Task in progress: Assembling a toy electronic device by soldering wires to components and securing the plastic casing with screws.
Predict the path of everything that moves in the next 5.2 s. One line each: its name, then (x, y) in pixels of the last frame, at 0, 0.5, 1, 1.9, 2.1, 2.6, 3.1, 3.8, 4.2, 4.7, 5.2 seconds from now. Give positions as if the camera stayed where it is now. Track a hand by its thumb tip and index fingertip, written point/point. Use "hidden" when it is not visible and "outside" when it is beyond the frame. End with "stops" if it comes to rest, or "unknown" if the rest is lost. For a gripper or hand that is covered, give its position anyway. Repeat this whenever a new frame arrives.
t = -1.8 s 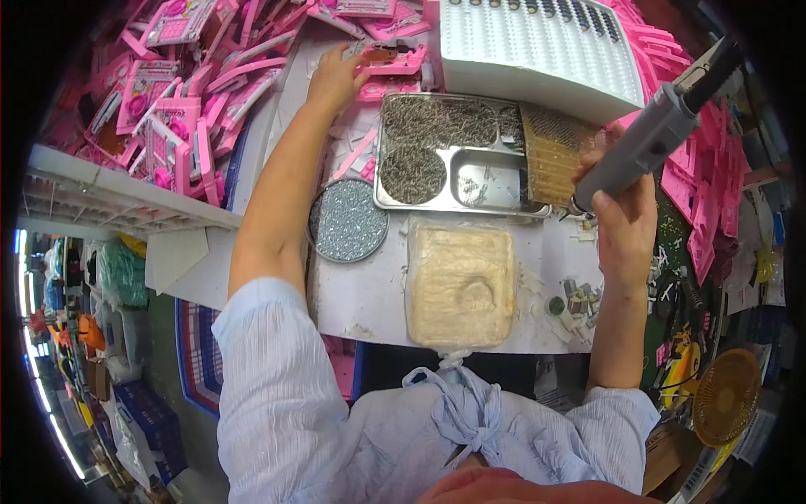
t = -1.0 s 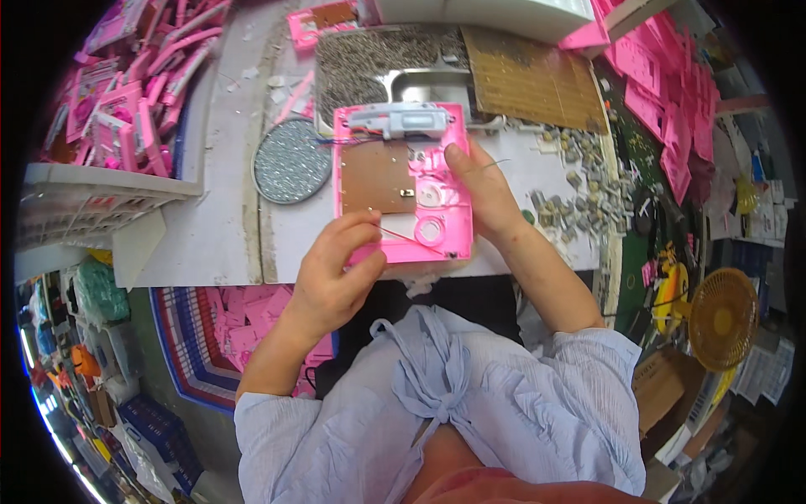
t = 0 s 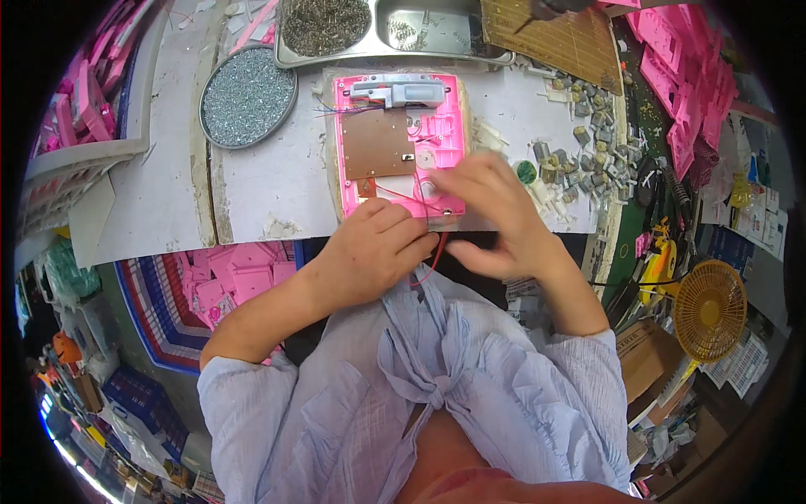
white plastic latch: hidden hidden hidden hidden hidden hidden hidden (550, 99) (566, 133) (455, 202) (492, 200)
left hand: (415, 256)/(430, 240) (367, 271)/(360, 265) (357, 235)/(353, 220) (355, 239)/(354, 220) (357, 238)/(353, 222) (359, 232)/(355, 216) (356, 233)/(355, 215) (424, 58)/(423, 45) (439, 11)/outside (387, 186)/(393, 173) (434, 143)/(427, 131)
right hand: (445, 248)/(430, 199) (372, 240)/(360, 212) (419, 206)/(413, 189) unknown

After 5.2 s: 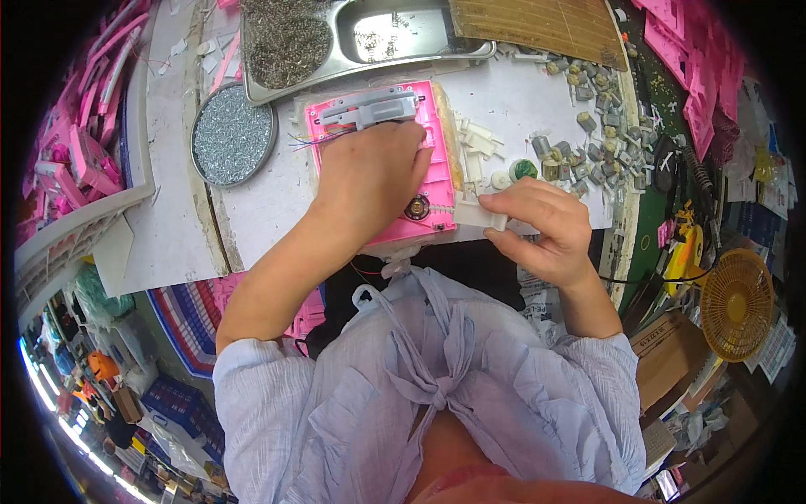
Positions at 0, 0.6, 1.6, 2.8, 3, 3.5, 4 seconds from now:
white plastic latch: (479, 215) (497, 190) (424, 176) stops
small grey motor with gear: hidden hidden hidden (491, 141) (408, 180) (539, 176) (553, 173)
left hand: (420, 155)/(413, 142) (420, 165)/(421, 155) (395, 171)/(392, 164) (398, 179)/(397, 153) (438, 191)/(436, 158) (536, 79)/(522, 82) outside
right hand: (488, 234)/(488, 200) (505, 207)/(505, 178) (451, 190)/(438, 170) (489, 160)/(494, 132) (443, 200)/(441, 171) (538, 201)/(535, 140) (553, 193)/(551, 150)

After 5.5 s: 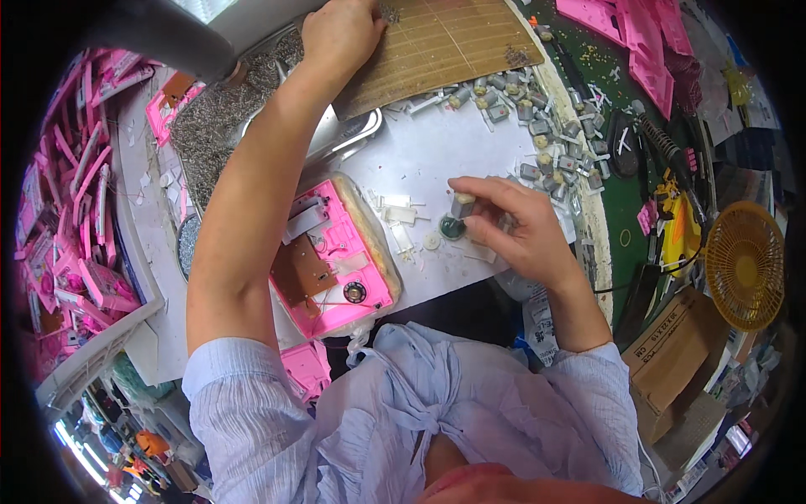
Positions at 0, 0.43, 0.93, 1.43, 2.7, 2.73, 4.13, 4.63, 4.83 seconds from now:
small grey motor with gear: (462, 205) (466, 216) (458, 221) (375, 283) (387, 299) (385, 299) (360, 228) (349, 224) (339, 231)
left hand: (379, 21)/(366, 18) (422, 84)/(419, 80) (369, 313)/(371, 304) (371, 308)/(355, 284) (370, 308)/(360, 303) (368, 309)/(357, 305) (297, 272)/(287, 271) (296, 282)/(287, 280) (299, 282)/(292, 282)
right hand: (475, 223)/(455, 186) (481, 229)/(461, 197) (470, 239)/(445, 207) (383, 309)/(355, 268) (395, 306)/(369, 285) (393, 308)/(367, 289) (376, 238)/(361, 218) (360, 228)/(351, 213) (347, 233)/(330, 218)

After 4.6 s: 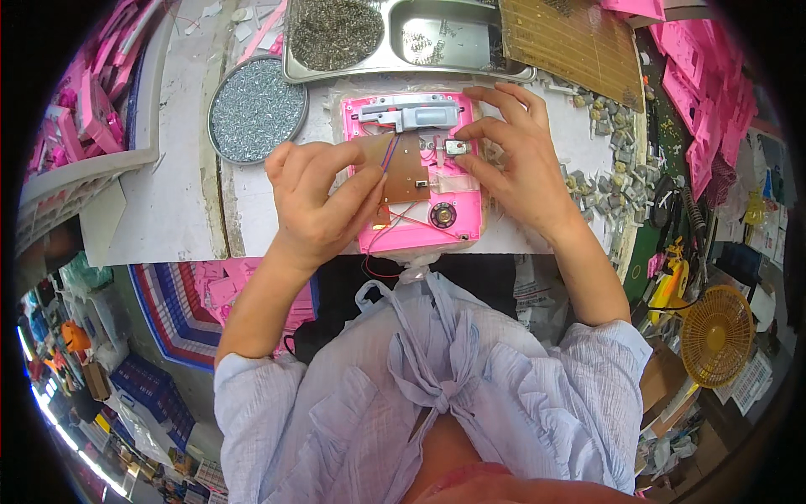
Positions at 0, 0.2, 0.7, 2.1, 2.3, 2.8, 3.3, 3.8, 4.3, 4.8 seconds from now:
black soldering iron: hidden hidden hidden hidden hidden (706, 221) (698, 249) (700, 282) (504, 118) (508, 126)
left hand: (371, 180)/(376, 170) (372, 182)/(378, 175) (353, 169)/(342, 163) (439, 151)/(441, 142) (433, 150)/(436, 141) (420, 142)/(421, 133) (408, 139)/(412, 132) (428, 141)/(431, 137) (431, 139)/(436, 138) (426, 130)/(429, 131)
right hand: (466, 157)/(468, 137) (463, 154)/(461, 129) (379, 134)/(374, 121) (502, 142)/(504, 130) (658, 179)/(663, 172) (710, 223)/(707, 215) (702, 235)/(696, 229) (697, 299)/(706, 277) (455, 135)/(458, 67) (451, 134)/(476, 69)

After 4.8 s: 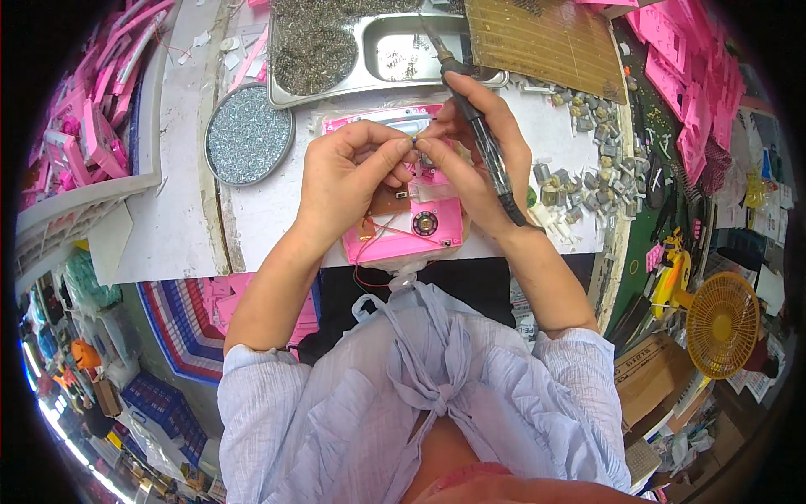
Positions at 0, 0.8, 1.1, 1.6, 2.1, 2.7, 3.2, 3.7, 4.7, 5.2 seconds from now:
black soldering iron: (480, 132) (540, 231) (535, 231) (518, 241) (527, 239) (517, 240) (519, 242) (519, 242) (526, 236) (518, 228)
left hand: (404, 143)/(408, 144) (424, 170)/(421, 164) (418, 172)/(417, 160) (422, 170)/(419, 164) (422, 171)/(418, 161) (420, 171)/(418, 162) (419, 170)/(419, 161) (421, 170)/(419, 162) (419, 170)/(418, 158) (422, 165)/(422, 156)
right hand: (427, 145)/(444, 80) (517, 229)/(528, 204) (510, 230)/(518, 206) (496, 234)/(507, 215) (503, 232)/(516, 213) (494, 233)/(504, 216) (495, 234)/(507, 217) (497, 234)/(507, 219) (502, 227)/(514, 212) (494, 221)/(505, 203)

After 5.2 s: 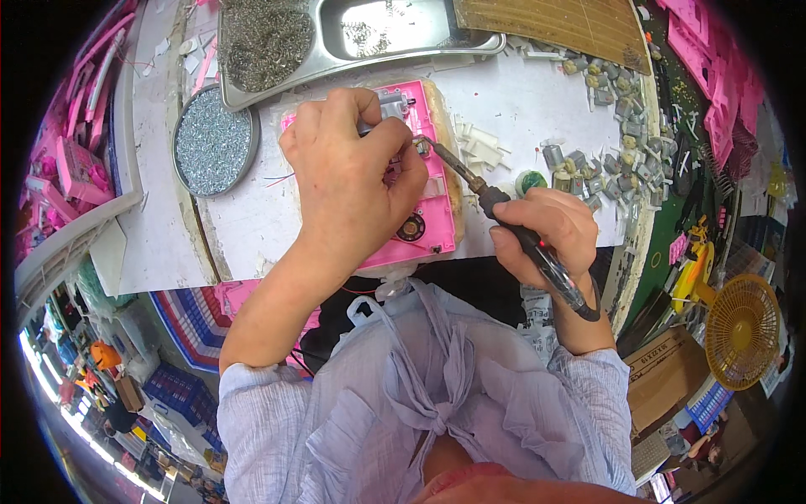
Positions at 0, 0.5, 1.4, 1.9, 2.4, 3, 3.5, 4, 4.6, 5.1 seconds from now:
black soldering iron: (520, 232) (513, 239) (536, 227) (467, 157) (420, 118) (444, 183) (483, 227) (473, 221) (472, 227) (485, 212)
left hand: (403, 155)/(401, 145) (406, 154)/(399, 146) (308, 194)/(291, 179) (357, 141)/(354, 135) (352, 147)/(353, 139) (356, 153)/(349, 147) (353, 148)/(343, 147) stops
right hand: (491, 221)/(503, 203) (490, 228)/(493, 217) (514, 220)/(526, 208) (421, 172)/(427, 108) (358, 131)/(352, 59) (401, 178)/(404, 137) (454, 212)/(456, 190) (447, 206)/(445, 188) (446, 204)/(437, 197) (462, 200)/(453, 182)

